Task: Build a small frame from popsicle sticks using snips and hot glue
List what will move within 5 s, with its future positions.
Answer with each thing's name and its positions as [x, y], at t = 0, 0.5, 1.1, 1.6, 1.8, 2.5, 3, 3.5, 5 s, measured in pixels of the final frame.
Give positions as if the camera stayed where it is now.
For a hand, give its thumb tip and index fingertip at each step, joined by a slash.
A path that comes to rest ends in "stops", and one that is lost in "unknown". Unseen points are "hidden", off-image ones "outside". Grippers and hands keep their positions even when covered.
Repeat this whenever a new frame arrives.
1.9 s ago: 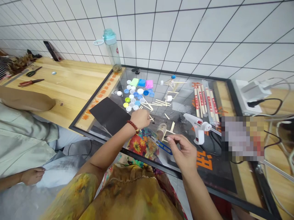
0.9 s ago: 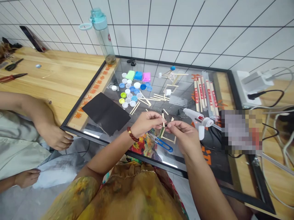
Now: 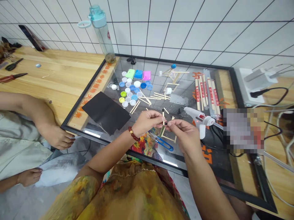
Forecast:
small black ring: hidden hidden [164, 121] [159, 120] [158, 119] [151, 118] hidden hidden [158, 113]
left hand: [170, 118]/[165, 120] [169, 117]/[165, 118] [167, 115]/[164, 116] [168, 117]/[166, 119] [167, 117]/[167, 118] [146, 99]/[157, 100] [147, 99]/[161, 102] [161, 115]/[160, 113] [160, 114]/[159, 113]
right hand: [168, 122]/[168, 123] [167, 125]/[167, 122] [167, 127]/[168, 119] [172, 123]/[169, 115] [170, 124]/[165, 116] [163, 117]/[162, 116] [159, 118]/[158, 118] [163, 114]/[162, 116] [162, 115]/[160, 114]

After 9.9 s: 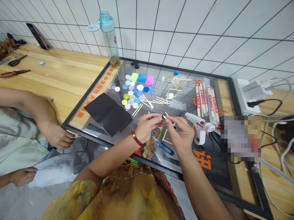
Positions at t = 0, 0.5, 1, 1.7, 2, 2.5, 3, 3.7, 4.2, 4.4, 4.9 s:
short wooden stick with black band: [168, 120] [168, 122] [169, 122] [169, 123] [167, 122] [169, 123] [170, 122] [169, 124] [170, 126] [169, 126] [169, 124]
left hand: [165, 117]/[162, 117] [166, 121]/[163, 119] [167, 119]/[165, 119] [166, 120]/[164, 118] [165, 118]/[163, 118] [166, 120]/[165, 118] [168, 122]/[167, 119] [168, 122]/[165, 122] [167, 122]/[165, 122] [166, 122]/[164, 121] [165, 120]/[165, 120]
right hand: [167, 121]/[165, 118] [166, 122]/[165, 117] [167, 122]/[165, 118] [168, 123]/[165, 121] [167, 126]/[162, 121] [166, 123]/[166, 122] stops

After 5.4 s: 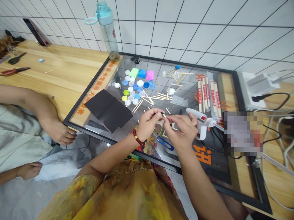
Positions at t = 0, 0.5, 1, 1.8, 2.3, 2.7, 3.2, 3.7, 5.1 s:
short wooden stick with black band: [167, 119] [166, 116] [163, 116] [165, 112] [161, 107] [161, 109] [163, 111] [164, 112] [164, 113]
white hot glue gun: [201, 120] [201, 120] [201, 120] [201, 120] [201, 120] [204, 116] [192, 124] stops
small black ring: [163, 113] [164, 110] [156, 110] [154, 118] hidden hidden hidden hidden hidden
left hand: [163, 113]/[163, 113] [165, 114]/[165, 110] [157, 109]/[156, 108] [158, 112]/[159, 112] [164, 103]/[163, 105] [165, 107]/[164, 107] [168, 112]/[165, 110] [168, 111]/[166, 111] [170, 112]/[168, 113]
right hand: [166, 119]/[166, 119] [167, 119]/[166, 119] [166, 119]/[165, 120] [165, 116]/[164, 116] [188, 134]/[194, 138] [191, 118]/[192, 115] [181, 127]/[182, 129] stops

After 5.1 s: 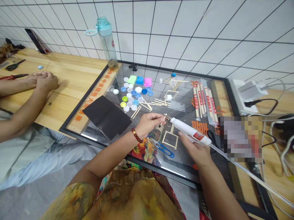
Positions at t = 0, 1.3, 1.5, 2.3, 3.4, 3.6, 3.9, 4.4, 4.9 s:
left hand: [169, 119]/[167, 119] [167, 120]/[161, 118] [166, 119]/[161, 118] [165, 118]/[161, 118] [167, 118]/[164, 117] [167, 117]/[164, 119] stops

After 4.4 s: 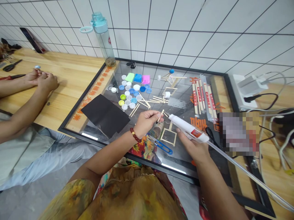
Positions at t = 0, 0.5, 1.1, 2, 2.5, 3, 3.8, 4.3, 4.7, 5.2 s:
short wooden stick with black band: [160, 116] [160, 116] [161, 117] [162, 116] [161, 115] [159, 116] [159, 116] [146, 100] [139, 98] [139, 98]
white hot glue gun: [188, 128] [187, 129] [189, 129] [191, 129] [191, 129] [190, 128] [201, 125] [199, 120] [195, 120] [191, 122]
left hand: [165, 113]/[164, 116] [164, 113]/[164, 116] [164, 113]/[163, 118] [167, 116]/[163, 117] [167, 116]/[160, 116] [165, 116]/[160, 116] [161, 115]/[159, 118] [149, 101]/[145, 101] [142, 97]/[141, 98] [141, 96]/[141, 98]
right hand: [177, 130]/[182, 136] [177, 130]/[181, 135] [177, 130]/[182, 135] [178, 131]/[183, 136] [178, 131]/[182, 135] [178, 131]/[182, 136] [187, 127]/[188, 127] [188, 122]/[191, 119] [191, 134]/[198, 127] [152, 120]/[147, 121]

